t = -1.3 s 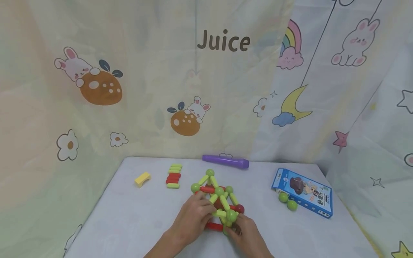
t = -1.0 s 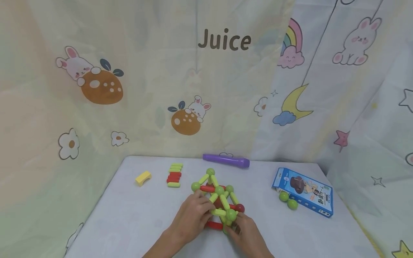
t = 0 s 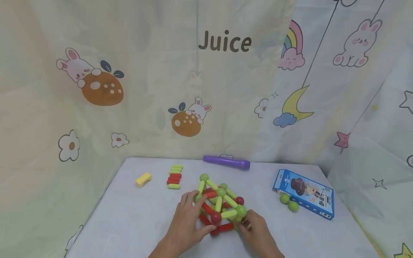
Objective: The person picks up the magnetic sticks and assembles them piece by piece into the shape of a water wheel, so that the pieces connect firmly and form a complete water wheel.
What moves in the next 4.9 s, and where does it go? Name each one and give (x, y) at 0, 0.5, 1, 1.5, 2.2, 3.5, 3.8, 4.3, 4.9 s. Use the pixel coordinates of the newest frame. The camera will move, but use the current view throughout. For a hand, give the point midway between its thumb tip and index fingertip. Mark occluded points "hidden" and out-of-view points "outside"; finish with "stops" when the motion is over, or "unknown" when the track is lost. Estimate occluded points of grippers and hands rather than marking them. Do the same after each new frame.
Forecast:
green magnetic stick: (229, 214) (240, 209) (240, 209) (240, 209) (243, 214) (238, 221) (238, 223) hidden hidden
left hand: (213, 212) (218, 217) (193, 191) (198, 196) (198, 197) (201, 188) (201, 189) (202, 194) (197, 190)
right hand: (238, 224) (246, 213) (252, 196) (246, 194) (242, 194) (238, 193) (238, 196) (240, 200) (239, 200)

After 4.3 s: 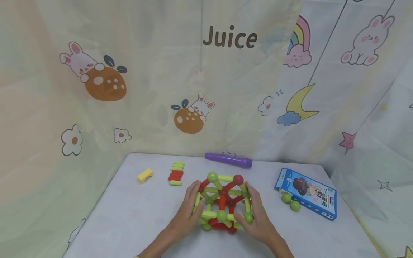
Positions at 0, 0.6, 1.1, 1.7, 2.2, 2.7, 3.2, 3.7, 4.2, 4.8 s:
green magnetic stick: (175, 183) (175, 183) (175, 183) (180, 189) (214, 206) (217, 209) stops
red magnetic stick: (175, 178) (175, 178) (175, 178) (175, 178) (175, 178) (175, 178) (175, 178) (175, 180) (176, 183) (188, 191)
left hand: (204, 191) (199, 188) (172, 186) (179, 191) (212, 206) (220, 206) (200, 187) (173, 184) (173, 188) (185, 190)
right hand: (241, 199) (240, 198) (243, 199) (244, 200) (245, 200) (245, 199) (247, 200) (250, 202) stops

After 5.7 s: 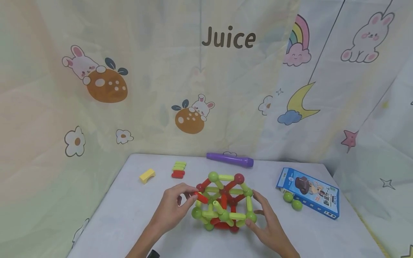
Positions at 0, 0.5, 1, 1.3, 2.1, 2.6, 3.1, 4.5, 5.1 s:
red magnetic stick: (201, 198) (207, 194) (211, 190) (212, 189) (211, 188) (212, 190) stops
green magnetic ball: (297, 204) (297, 204) (297, 204) (297, 204) (296, 204) (283, 199) (216, 205) stops
left hand: (200, 196) (210, 186) (210, 179) (210, 179) (202, 200) (203, 203) (205, 207) (195, 186) (176, 179)
right hand: (249, 204) (249, 204) (251, 204) (250, 204) (300, 207) (284, 203) (217, 211) (250, 219) (249, 220)

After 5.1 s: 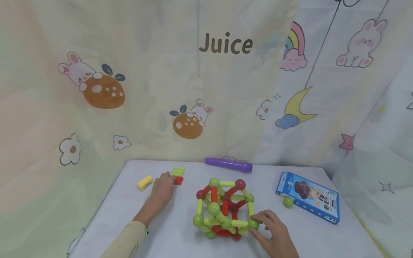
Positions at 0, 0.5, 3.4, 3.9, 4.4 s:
red magnetic stick: (177, 182) (178, 202) hidden hidden (235, 248)
left hand: (174, 185) (177, 205) (206, 208) stops

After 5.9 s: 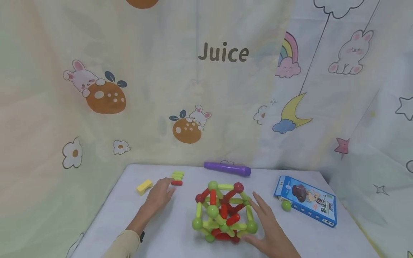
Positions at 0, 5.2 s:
red magnetic stick: (177, 183) (248, 213)

